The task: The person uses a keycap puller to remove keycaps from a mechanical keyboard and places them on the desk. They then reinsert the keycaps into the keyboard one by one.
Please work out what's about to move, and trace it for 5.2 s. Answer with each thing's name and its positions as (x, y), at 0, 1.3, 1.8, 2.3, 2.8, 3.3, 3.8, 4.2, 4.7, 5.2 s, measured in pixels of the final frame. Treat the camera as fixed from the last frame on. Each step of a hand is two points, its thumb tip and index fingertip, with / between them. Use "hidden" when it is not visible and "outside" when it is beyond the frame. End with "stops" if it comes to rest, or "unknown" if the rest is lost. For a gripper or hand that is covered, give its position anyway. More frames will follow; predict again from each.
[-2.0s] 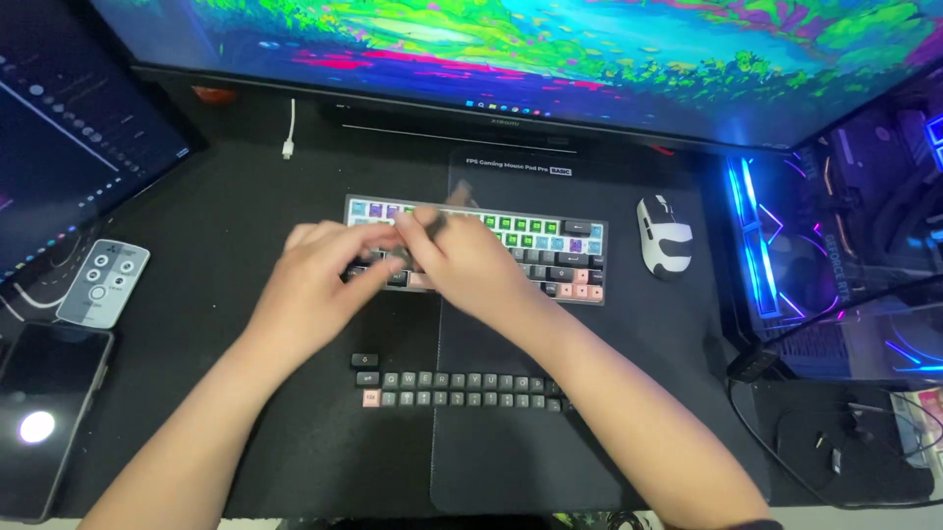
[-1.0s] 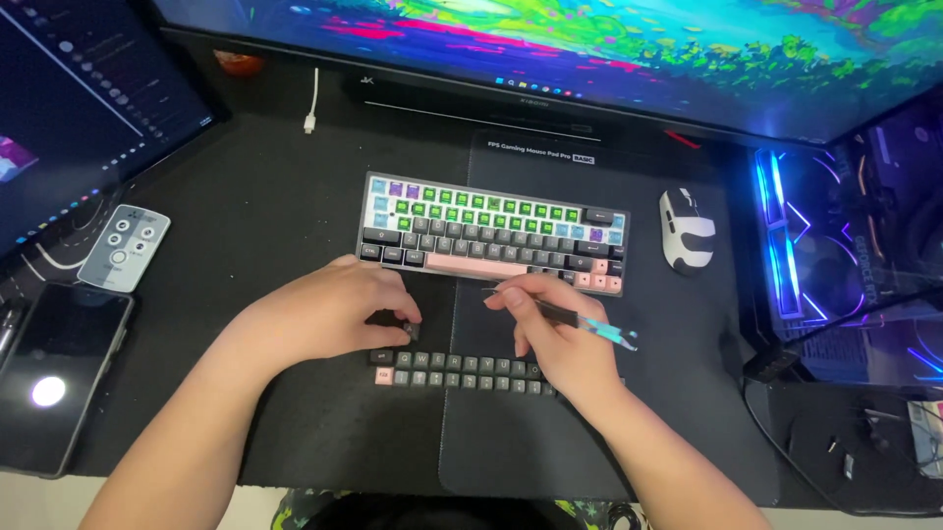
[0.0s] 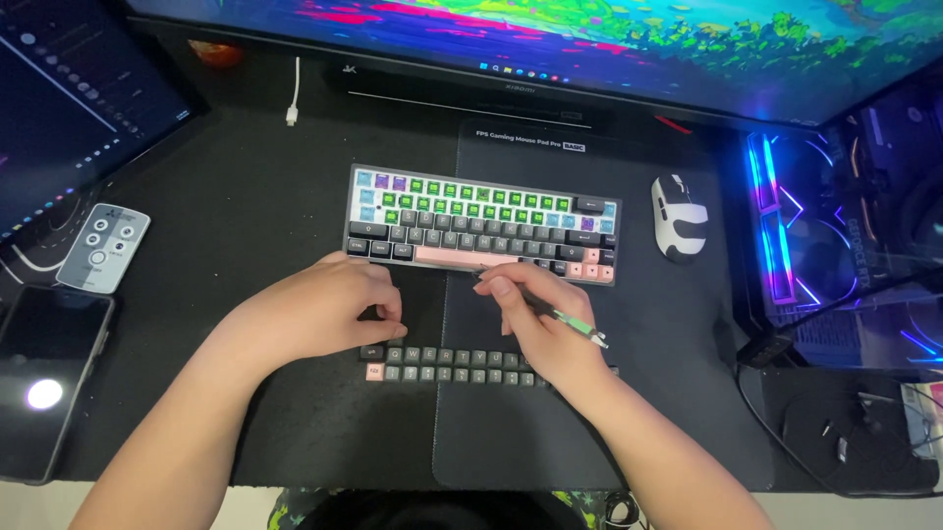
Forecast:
wire keycap puller: (539, 305) (395, 192) (499, 264) (530, 312) (534, 298) (528, 301) (525, 301) (556, 301) (463, 213) (445, 183)
grey keycap S: (408, 218) hidden (448, 271) (473, 317) (422, 321) (417, 337) stops
left hand: (397, 333)/(390, 331) (375, 247)/(377, 225) (435, 290)/(448, 257) (463, 327)/(474, 312) (413, 329)/(421, 314) (417, 342)/(415, 334) (414, 336)/(412, 333) (415, 328)/(411, 327) (371, 236)/(371, 216) (386, 252)/(389, 223)
right hand: (500, 276)/(482, 282) (391, 194)/(403, 207) (455, 242)/(456, 278) (477, 296)/(472, 295) (492, 276)/(483, 285) (488, 280)/(477, 290) (485, 282)/(474, 290) (534, 252)/(496, 230) (432, 199)/(432, 213) (416, 187)/(434, 230)

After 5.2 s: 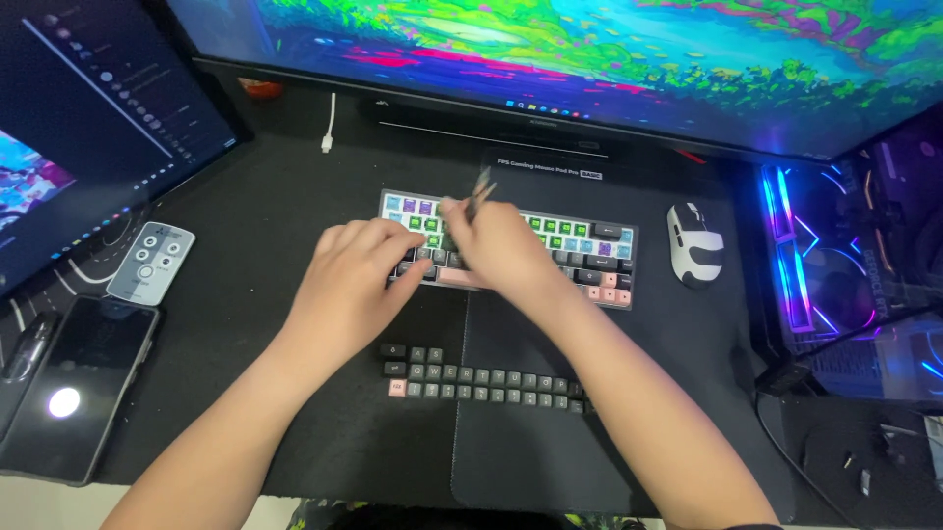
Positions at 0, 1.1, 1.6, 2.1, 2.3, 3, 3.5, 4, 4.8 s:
wire keycap puller: (471, 206) (556, 320) (575, 308) (570, 309) (566, 308) (567, 276) (483, 236) (520, 237) (566, 337)
grey keycap D: (448, 241) (497, 322) (463, 335) (462, 352) (459, 356) stops
grey keycap F: (468, 244) (468, 244) (468, 244) (468, 244) (468, 244) (468, 244) (471, 253) (473, 261) (510, 336)
left hand: (416, 270)/(419, 243) (491, 331)/(499, 311) (459, 341)/(467, 329) (464, 351)/(461, 355) (462, 355)/(460, 358) (459, 343)/(460, 351) (433, 283)/(441, 285) (463, 295)/(463, 243) (495, 341)/(501, 324)
right hand: (445, 209)/(459, 250) (500, 305)/(499, 300) (526, 280)/(519, 282) (525, 282)/(517, 285) (521, 283)/(513, 286) (539, 247)/(518, 258) (465, 234)/(469, 242) (473, 223)/(479, 278) (518, 319)/(512, 310)

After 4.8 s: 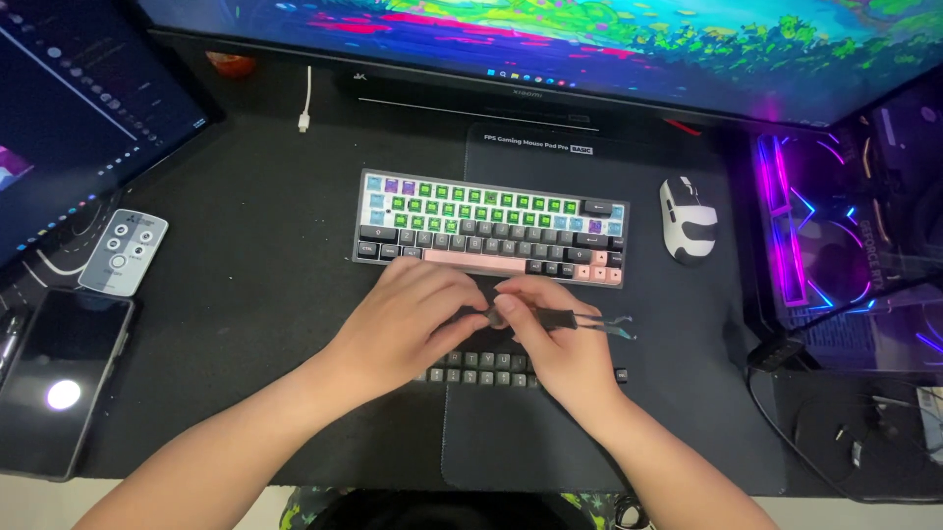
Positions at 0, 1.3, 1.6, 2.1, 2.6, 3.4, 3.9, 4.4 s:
wire keycap puller: (553, 318) (566, 299) (591, 309) (526, 233) (492, 194) (554, 307) (559, 295) (588, 279)
grey keycap F: (495, 318) (454, 337) (453, 340) (468, 341) stops
grey keycap G: (467, 227) (467, 227) (467, 227) (467, 227) (467, 226) (495, 308) (493, 303) (477, 335)
left hand: (480, 324)/(486, 306) (454, 337)/(452, 332) (454, 338)/(448, 337) (430, 272)/(437, 269) (425, 266)/(431, 249) (488, 320)/(498, 289) (482, 316)/(487, 296) (472, 346)/(471, 328)
right hand: (503, 301)/(498, 291) (525, 275)/(515, 290) (583, 265)/(550, 229) (489, 217)/(485, 231) (465, 191)/(478, 231) (505, 287)/(492, 292) (515, 278)/(501, 289) (547, 255)/(524, 264)

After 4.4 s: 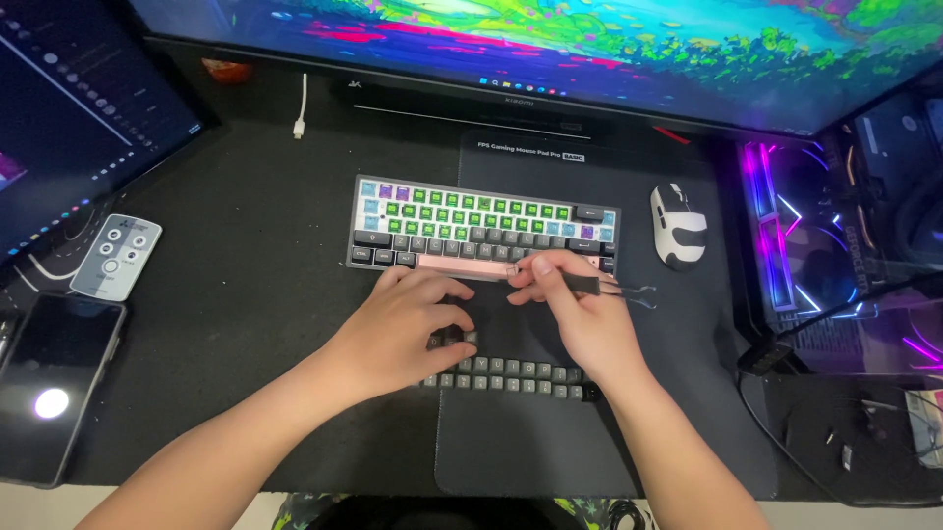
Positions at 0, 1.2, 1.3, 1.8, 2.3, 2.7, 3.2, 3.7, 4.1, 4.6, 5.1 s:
wire keycap puller: (579, 283) (588, 266) (569, 260) (491, 222) (556, 264) (572, 296) (570, 286) (572, 286) (574, 286) (567, 241) (525, 209)
grey keycap H: (477, 234) (477, 234) (477, 234) (485, 257) (493, 281) (511, 289) (497, 301) (485, 340) (482, 344) stops
left hand: (465, 350)/(464, 333) (461, 324)/(463, 317) (451, 309)/(454, 302) (430, 284)/(437, 274) (499, 305)/(508, 261) (508, 303)/(520, 267) (494, 314)/(495, 298) (482, 339)/(481, 335) (480, 341)/(479, 337) (459, 280)/(471, 272) (458, 271)/(464, 263)
right hand: (539, 259)/(517, 269) (564, 233)/(535, 239) (530, 233)/(520, 246) (468, 219)/(476, 234) (513, 244)/(506, 289) (520, 271)/(504, 263) (529, 266)/(517, 273) (530, 265)/(519, 273) (534, 258)/(514, 274) (530, 232)/(524, 237) (496, 204)/(498, 235)

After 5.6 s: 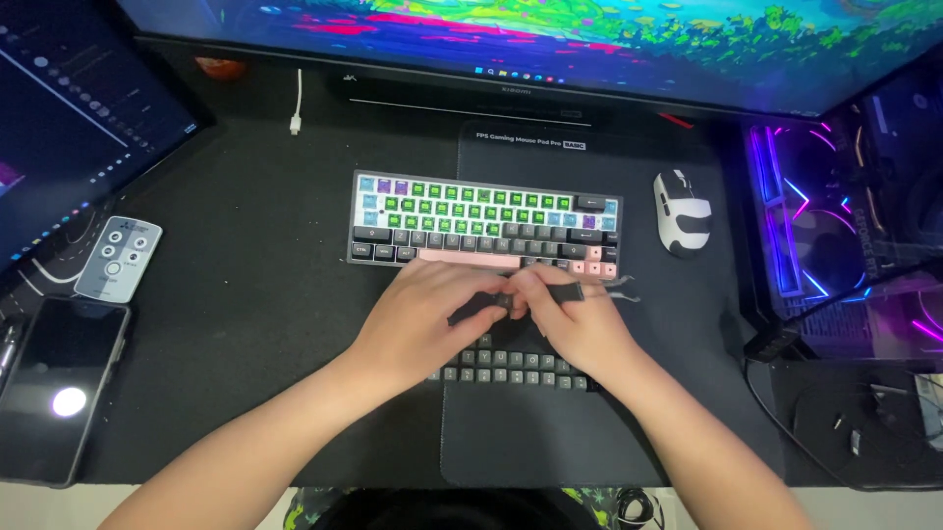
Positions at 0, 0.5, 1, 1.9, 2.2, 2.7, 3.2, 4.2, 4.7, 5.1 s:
wire keycap puller: (561, 291) (568, 297) (608, 268) (598, 273) (606, 268) (592, 247) (528, 220) (588, 291) (600, 269) (618, 260)
grey keycap J: (504, 302) (511, 302) (511, 320) (504, 340) (503, 340) (501, 341) (501, 341) (501, 341) hidden hidden
grey keycap K: (510, 230) (510, 230) (510, 230) (510, 230) (510, 230) (510, 230) (516, 251) (528, 295) (533, 262) (571, 325)
left hand: (499, 314)/(510, 285) (507, 315)/(520, 290) (505, 331)/(510, 314) (507, 337)/(507, 331) (506, 337)/(506, 333) (502, 327)/(501, 318) (497, 294)/(495, 278) (524, 304)/(530, 277) (526, 287)/(533, 281) (520, 288)/(531, 268)
right hand: (520, 267)/(509, 300) (520, 284)/(514, 281) (565, 240)/(555, 260) (554, 244)/(544, 263) (603, 233)/(556, 239) (557, 223)/(543, 221) (500, 220)/(509, 229) (540, 274)/(538, 269) (552, 256)/(547, 262) (585, 236)/(561, 256)

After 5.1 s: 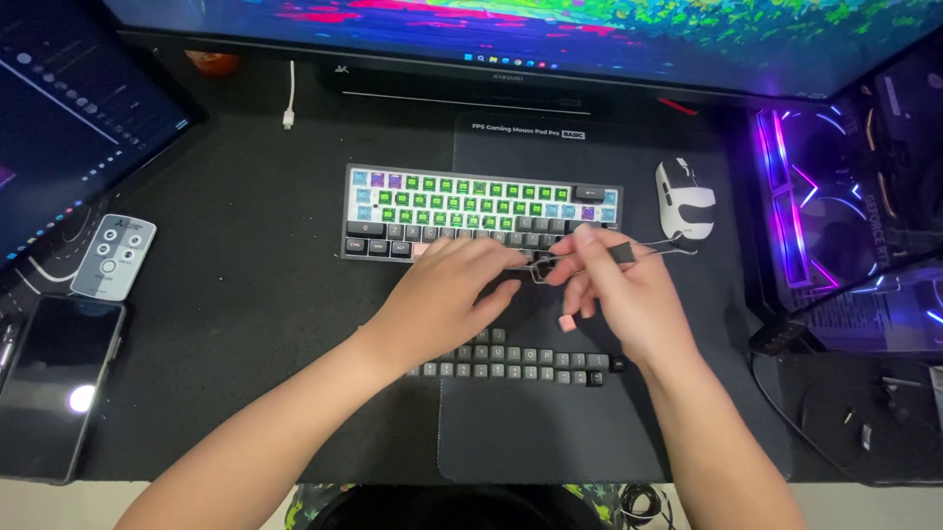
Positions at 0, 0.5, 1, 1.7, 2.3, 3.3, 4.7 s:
wire keycap puller: (613, 253) (574, 307) (597, 341) (572, 319) (575, 309) (560, 332) (578, 315)
grey keycap K: (567, 321) (547, 310) (525, 299) (508, 293) hidden (516, 331) (510, 339)
left hand: (512, 283)/(524, 263) (506, 291)/(515, 280) (523, 307)/(526, 288) (496, 292)/(493, 229) (454, 315)/(458, 309) (431, 235)/(438, 206) (449, 251)/(463, 236)
right hand: (578, 229)/(554, 250) (558, 322)/(568, 321) (536, 310)/(530, 295) (529, 295)/(515, 292) (541, 284)/(529, 273) (535, 321)/(524, 330) (536, 300)/(524, 276)

